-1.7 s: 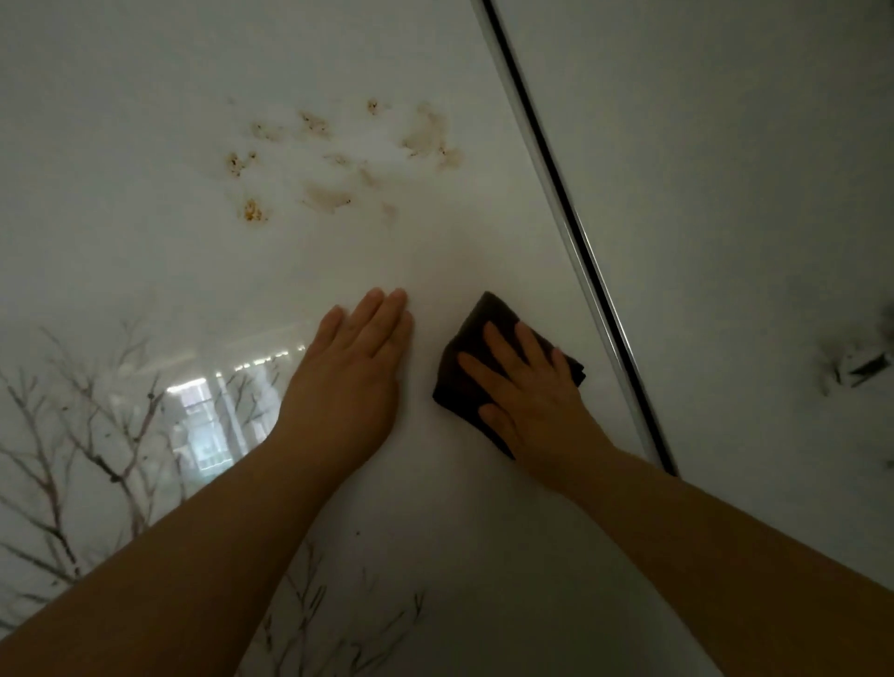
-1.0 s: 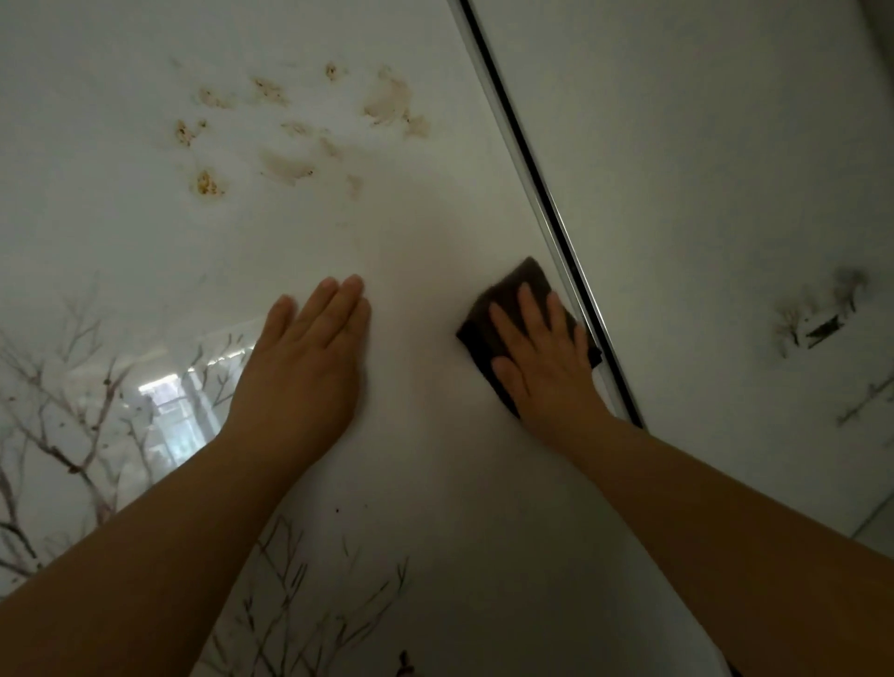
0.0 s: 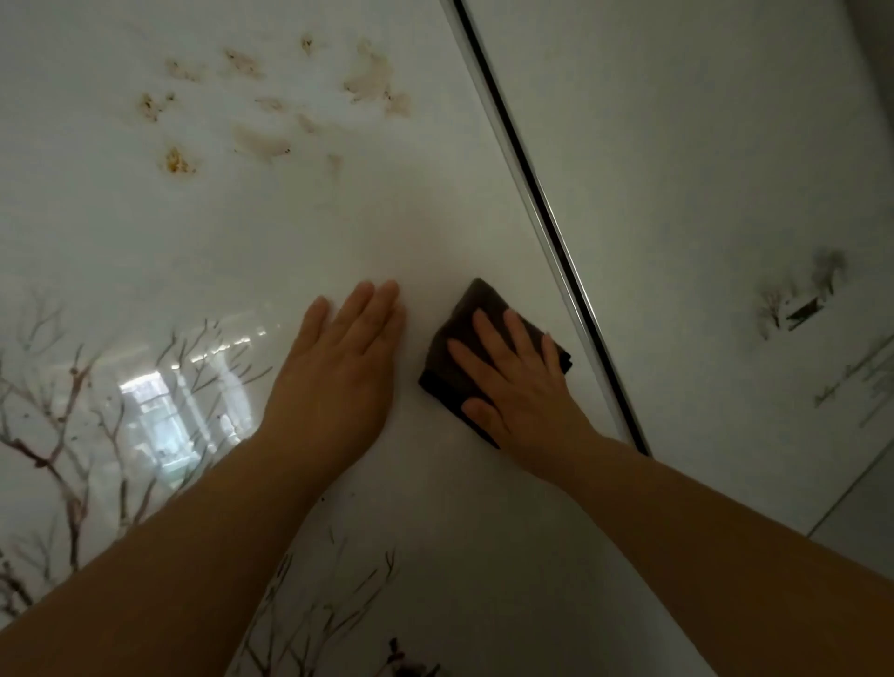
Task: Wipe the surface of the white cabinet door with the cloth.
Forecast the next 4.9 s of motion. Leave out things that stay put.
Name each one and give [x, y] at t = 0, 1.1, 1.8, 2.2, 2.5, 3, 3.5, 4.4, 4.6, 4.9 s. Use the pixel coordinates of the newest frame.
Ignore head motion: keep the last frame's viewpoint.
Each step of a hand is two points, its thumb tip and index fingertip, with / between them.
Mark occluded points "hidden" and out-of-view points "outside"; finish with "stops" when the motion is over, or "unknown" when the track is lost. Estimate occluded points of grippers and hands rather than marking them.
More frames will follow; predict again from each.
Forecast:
dark gray cloth: [490, 359] [552, 471] [568, 511] [499, 366] [472, 379] [384, 237] [336, 164] [242, 121] [187, 71] [163, 149]
left hand: [379, 362]/[392, 310] [431, 447]/[442, 392] [421, 447]/[436, 396] [407, 414]/[418, 352] [350, 381]/[366, 316] [275, 316]/[277, 250] [226, 278]/[214, 217] [121, 275]/[80, 235] [101, 255]/[69, 200] [57, 264]/[63, 233]
right hand: [464, 392]/[455, 337] [528, 494]/[524, 441] [541, 539]/[530, 488] [462, 390]/[464, 338] [441, 411]/[437, 356] [340, 264]/[337, 206] [287, 186]/[281, 124] [201, 131]/[167, 74] [119, 70]/[94, 5] [126, 175]/[75, 118]

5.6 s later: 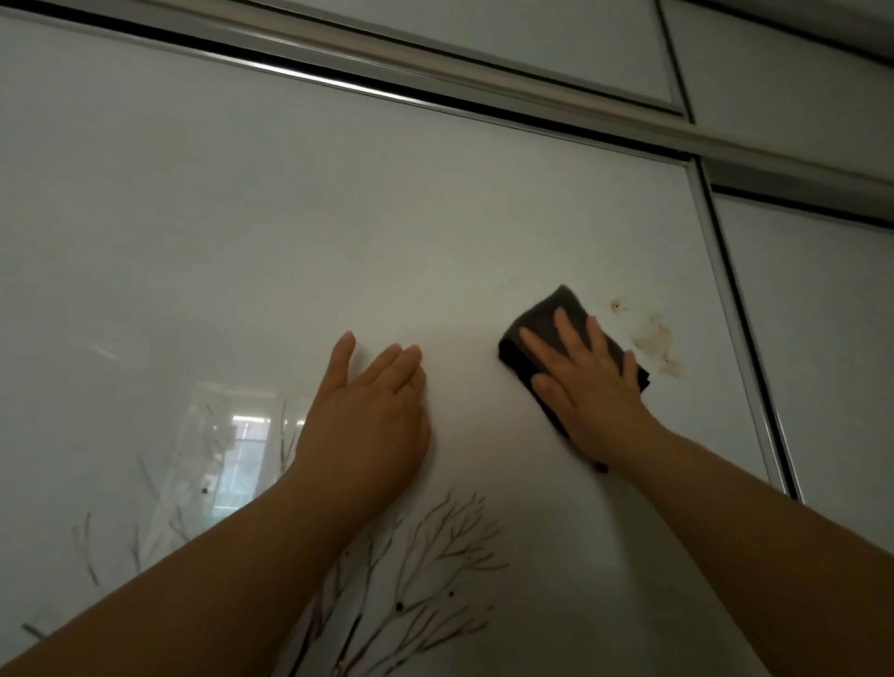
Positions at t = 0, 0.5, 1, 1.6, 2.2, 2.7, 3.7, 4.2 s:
dark gray cloth: [570, 367] [596, 420] [617, 390] [645, 383] [638, 372] [657, 410] [454, 365] [561, 394]
left hand: [414, 406]/[410, 377] [441, 387]/[452, 340] [550, 369]/[556, 318] [550, 367]/[557, 321] [542, 369]/[538, 338] [499, 394]/[519, 350] [321, 397]/[371, 329] [396, 440]/[455, 373]
right hand: [533, 366]/[523, 326] [583, 460]/[547, 419] [593, 418]/[562, 372] [624, 411]/[594, 365] [615, 402]/[588, 356] [618, 412]/[608, 363] [402, 364]/[404, 314] [526, 406]/[516, 357]

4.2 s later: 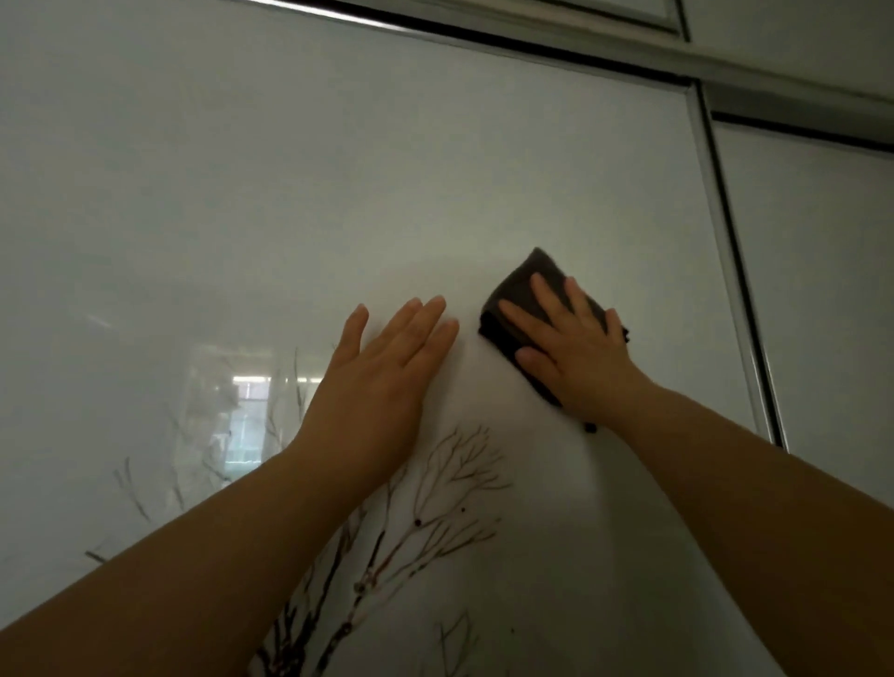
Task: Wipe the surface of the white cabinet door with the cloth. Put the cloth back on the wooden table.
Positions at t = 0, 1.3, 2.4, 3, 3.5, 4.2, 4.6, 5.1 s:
dark gray cloth: [550, 331] [730, 367] outside outside outside outside outside hidden
left hand: [395, 379]/[447, 314] [654, 403]/[670, 351] [745, 460]/[775, 391] outside outside outside outside outside
right hand: [518, 343]/[507, 297] [672, 388]/[663, 338] outside/[862, 446] outside outside outside unknown

